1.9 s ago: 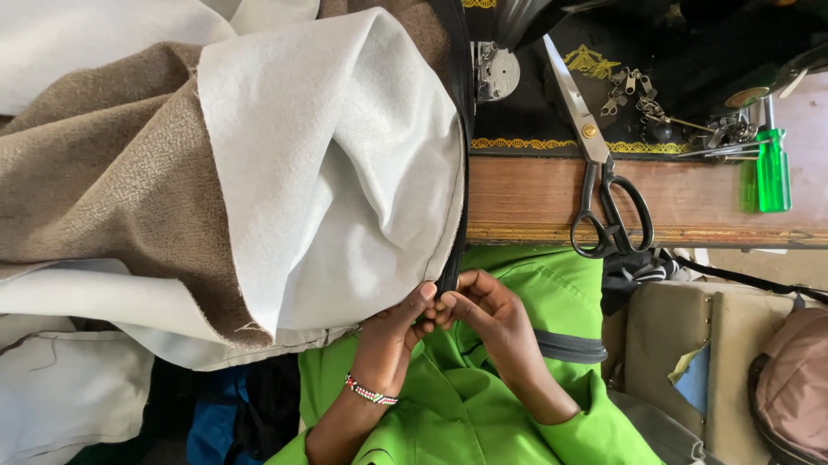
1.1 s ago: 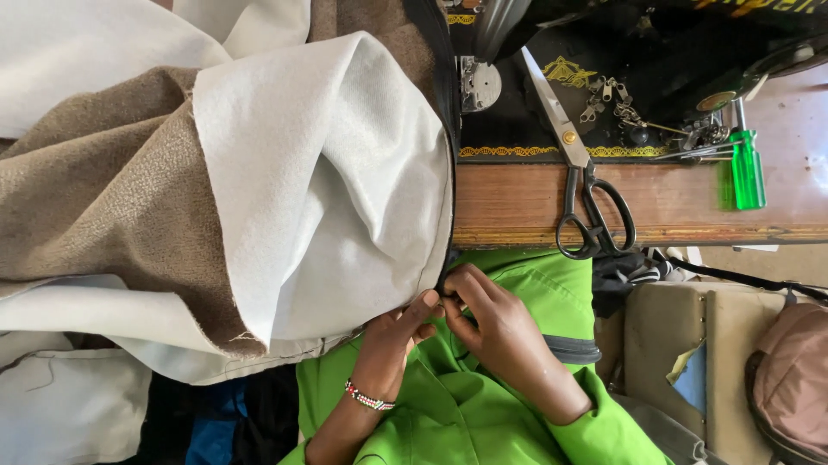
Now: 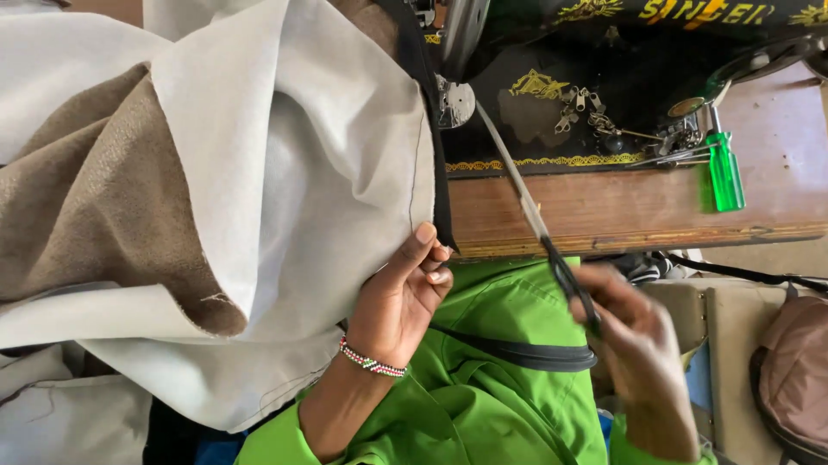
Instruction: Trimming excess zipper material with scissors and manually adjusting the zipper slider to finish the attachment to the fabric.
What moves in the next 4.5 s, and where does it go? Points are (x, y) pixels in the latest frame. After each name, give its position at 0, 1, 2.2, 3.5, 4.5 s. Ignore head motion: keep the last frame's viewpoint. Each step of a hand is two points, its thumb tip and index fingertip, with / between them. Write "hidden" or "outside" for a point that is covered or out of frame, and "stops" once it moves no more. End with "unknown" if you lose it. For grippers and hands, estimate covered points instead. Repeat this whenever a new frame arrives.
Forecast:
black-handled tailor scissors: (546, 243) (487, 302) (482, 286) (526, 303) (566, 146)
white and brown fabric cover with black zipper: (233, 194) (229, 202) (224, 202) (240, 210) (236, 209)
left hand: (428, 232)/(425, 240) (435, 262)/(426, 249) (445, 252)/(449, 246) (468, 264)/(469, 258) (417, 275)/(424, 264)
right hand: (576, 313)/(567, 277) (453, 366)/(497, 314) (466, 344)/(486, 303) (490, 351)/(496, 359) (473, 248)/(466, 256)

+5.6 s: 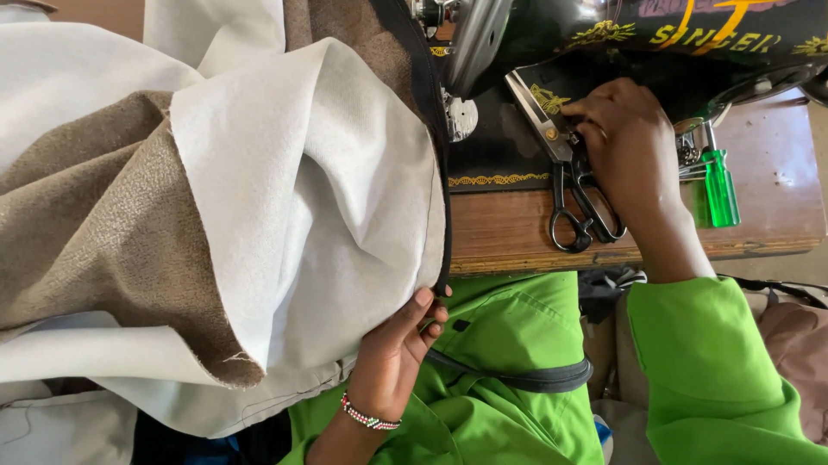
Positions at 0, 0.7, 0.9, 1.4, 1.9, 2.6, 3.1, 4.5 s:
small metal zipper slider: hidden hidden (471, 317) (480, 302) hidden hidden hidden (453, 286)
left hand: (425, 294)/(432, 292) (416, 304)/(425, 297) (417, 306)/(423, 300) (467, 376)/(462, 388) (434, 295)/(427, 290) (410, 300)/(407, 305) (460, 299)/(504, 271) (437, 281)/(423, 274)
right hand: (591, 129)/(569, 111) (538, 265)/(525, 261) (480, 324)/(471, 317) (492, 304)/(469, 293) (453, 290)/(448, 289) (451, 292)/(452, 306) (443, 303)/(450, 313) (442, 292)/(439, 294)

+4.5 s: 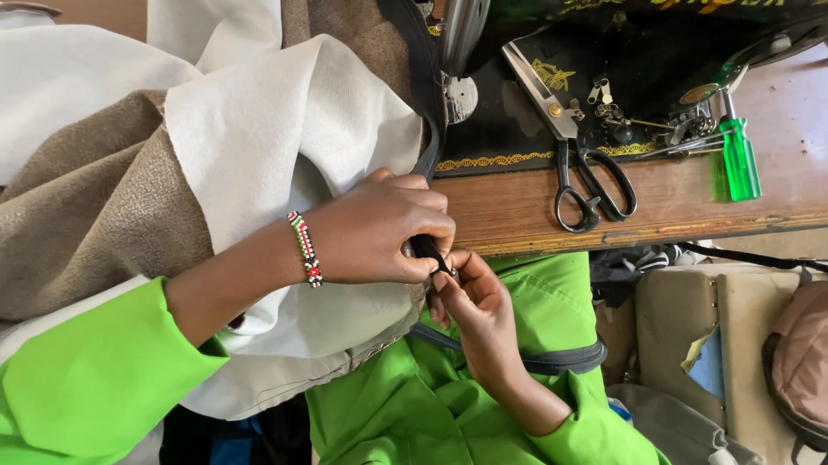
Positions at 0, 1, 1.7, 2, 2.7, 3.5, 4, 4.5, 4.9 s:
small metal zipper slider: (450, 269) (451, 272) (448, 274) (443, 280) (453, 278) (454, 281) (458, 279) (466, 282) (440, 284)
left hand: (434, 263)/(420, 257) (438, 266)/(430, 258) (436, 271)/(426, 270) (430, 269)/(423, 277) (438, 266)/(433, 262) (436, 272)/(429, 272) (423, 266)/(422, 264) stops
right hand: (440, 275)/(437, 276) (437, 279)/(437, 273) (437, 279)/(435, 277) (435, 287)/(435, 290) (436, 286)/(438, 282) (442, 287)/(443, 291) (446, 281)/(442, 281) (470, 290)/(468, 282) (454, 286)/(447, 280)

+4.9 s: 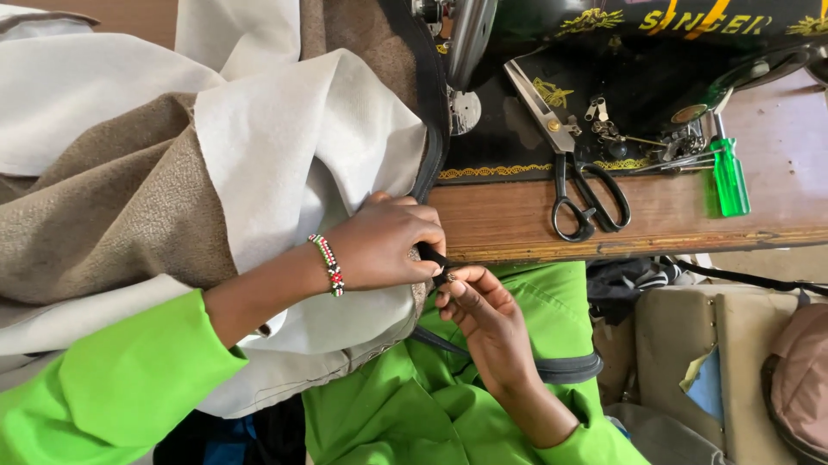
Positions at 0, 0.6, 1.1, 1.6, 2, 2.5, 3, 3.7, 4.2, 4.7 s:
small metal zipper slider: (442, 284) (447, 292) (443, 288) (442, 281) (445, 280) (439, 285) (441, 288) (444, 292) (453, 297) (455, 304)
left hand: (433, 265)/(427, 265) (440, 276)/(428, 266) (440, 278)/(432, 268) (436, 279)/(429, 265) (436, 265)/(428, 262) (440, 274)/(429, 265) (449, 271)/(441, 275) (442, 296)/(435, 292) (443, 300)/(448, 296) (443, 306)/(453, 301)
right hand: (456, 287)/(450, 281) (458, 288)/(453, 287) (451, 290)/(446, 290) (448, 290)/(449, 281) (456, 284)/(448, 286) (450, 285)/(445, 285) (450, 287)/(445, 275) (443, 283)/(445, 288) (448, 281)/(459, 291) (457, 286)/(466, 299)

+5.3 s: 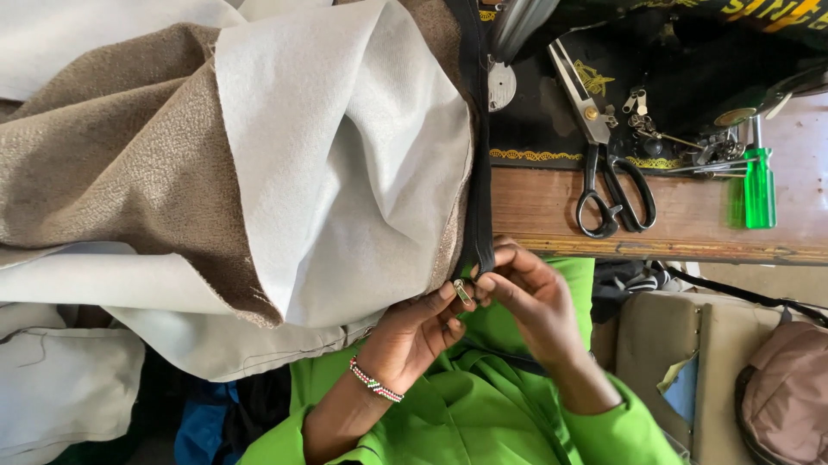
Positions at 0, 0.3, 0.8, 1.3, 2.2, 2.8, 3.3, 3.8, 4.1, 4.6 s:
white and brown fabric cover with black zipper: (265, 174) (267, 176) (267, 176) (266, 177) (265, 178) (250, 187) (255, 192) (261, 181) stops
small metal zipper slider: (462, 291) (462, 283) (461, 287) (458, 290) (452, 286) (451, 276) (453, 269) (443, 284) (447, 281) (471, 128)
left hand: (450, 291)/(460, 285) (452, 289)/(454, 280) (450, 286)/(451, 281) (447, 294)/(448, 287) (450, 288)/(456, 285) (449, 277)/(453, 276) (445, 269)/(452, 271) (444, 279)/(449, 279) (444, 291)/(449, 285) (439, 299)/(447, 303)
right hand: (485, 282)/(482, 272) (478, 282)/(479, 280) (468, 284)/(479, 289) (468, 284)/(474, 290) (462, 283)/(478, 291) (451, 279)/(471, 278) (450, 266)/(472, 237) (457, 282)/(448, 282) (463, 284)/(448, 280) (479, 129)/(478, 132)

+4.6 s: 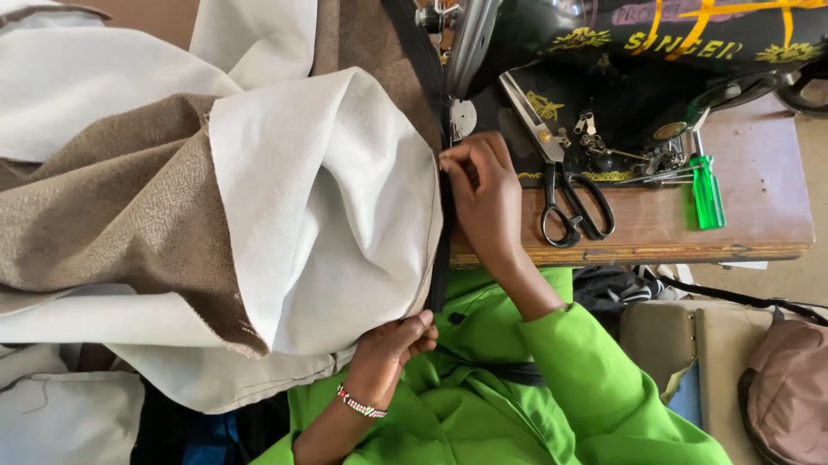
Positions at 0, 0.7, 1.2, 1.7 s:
white and brown fabric cover with black zipper: (252, 213) (252, 221) (241, 224) (243, 232)
left hand: (426, 317)/(434, 320) outside outside outside
right hand: (445, 158)/(445, 161) (462, 190)/(455, 178) (456, 195)/(445, 183) (454, 201)/(442, 189)

